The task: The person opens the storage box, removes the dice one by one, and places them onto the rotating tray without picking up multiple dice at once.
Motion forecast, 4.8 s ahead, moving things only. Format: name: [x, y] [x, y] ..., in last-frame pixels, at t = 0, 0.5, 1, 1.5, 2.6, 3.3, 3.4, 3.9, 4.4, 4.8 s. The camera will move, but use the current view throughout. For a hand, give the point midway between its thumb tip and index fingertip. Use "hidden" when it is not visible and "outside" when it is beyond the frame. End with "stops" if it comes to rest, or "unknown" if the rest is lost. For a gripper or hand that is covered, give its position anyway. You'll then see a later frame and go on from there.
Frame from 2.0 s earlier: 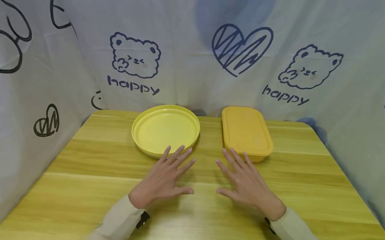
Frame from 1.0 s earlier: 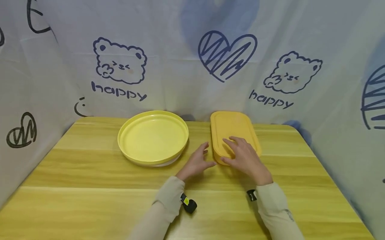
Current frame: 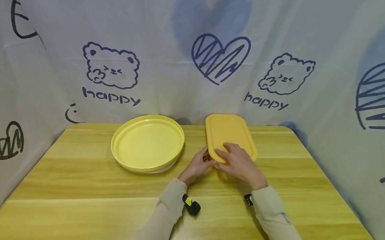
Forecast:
orange rectangular lid: [230, 138] [224, 141] [217, 143] [216, 144] [220, 140] [230, 122] [236, 121] [256, 130] [265, 137] [263, 147]
orange storage box: [229, 154] [223, 155] [216, 158] [215, 158] [214, 156] [215, 150] stops
left hand: [212, 150] [206, 152] [198, 156] [196, 157] [194, 153] stops
right hand: [214, 155] [206, 159] [198, 163] [198, 162] [211, 151] [238, 137] [245, 135] [268, 137] [276, 145] [276, 153]

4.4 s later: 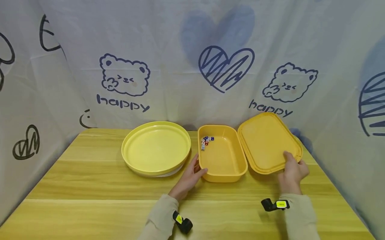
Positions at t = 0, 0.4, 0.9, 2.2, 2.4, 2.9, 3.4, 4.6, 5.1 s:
orange rectangular lid: [269, 143] [268, 152] [265, 155] [260, 159] stops
left hand: [200, 158] [200, 158] [200, 157] [199, 157] [199, 157] [199, 158] [194, 160] [153, 169] [154, 169]
right hand: [281, 150] [281, 158] [282, 162] [265, 146] [244, 136] [222, 126] [215, 130] [213, 133] [211, 135]

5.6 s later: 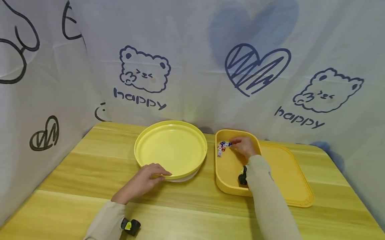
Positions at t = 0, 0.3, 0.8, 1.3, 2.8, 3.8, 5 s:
blue die: [230, 145] [229, 145] [229, 142] [229, 133] [183, 159] [183, 162] [191, 168]
right hand: [227, 142] [226, 143] [227, 142] [226, 132] [182, 157] [182, 159] [200, 128]

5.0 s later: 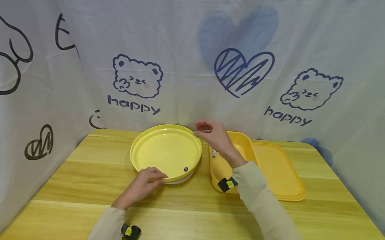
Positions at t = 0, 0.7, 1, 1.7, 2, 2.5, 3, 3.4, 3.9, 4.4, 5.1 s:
white die: [220, 146] [220, 146] [220, 146] [220, 146] [220, 145] [221, 145] [221, 139] [223, 131] [222, 126] [214, 133] [194, 153]
right hand: [193, 129] [218, 127] [221, 135] [219, 142] [218, 144] [218, 144] [218, 138] [219, 131] [219, 126] [210, 133] [191, 150]

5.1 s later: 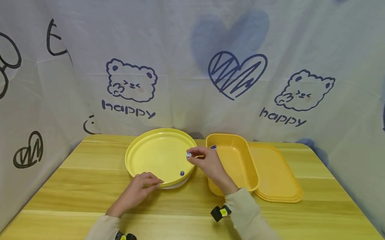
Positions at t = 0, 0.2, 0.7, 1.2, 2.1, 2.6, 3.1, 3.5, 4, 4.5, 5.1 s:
white die: [189, 155] [184, 159] [179, 165] [180, 167] [165, 158] stops
right hand: [186, 153] [183, 157] [177, 164] [179, 166] [180, 163] [182, 159] [206, 134] [212, 131] [216, 137] [217, 146] [218, 147]

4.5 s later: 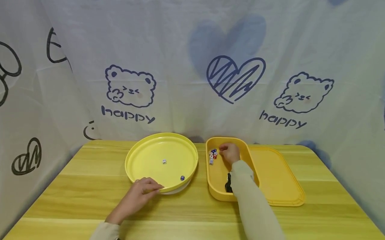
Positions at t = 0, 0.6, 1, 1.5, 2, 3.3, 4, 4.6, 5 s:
white die: [215, 154] [215, 154] [215, 153] [215, 152] [216, 148] [209, 138] [199, 150] [198, 158] [188, 166]
right hand: [217, 149] [218, 150] [214, 153] [213, 153] [213, 148] [207, 138] [196, 149] [196, 156] [187, 163]

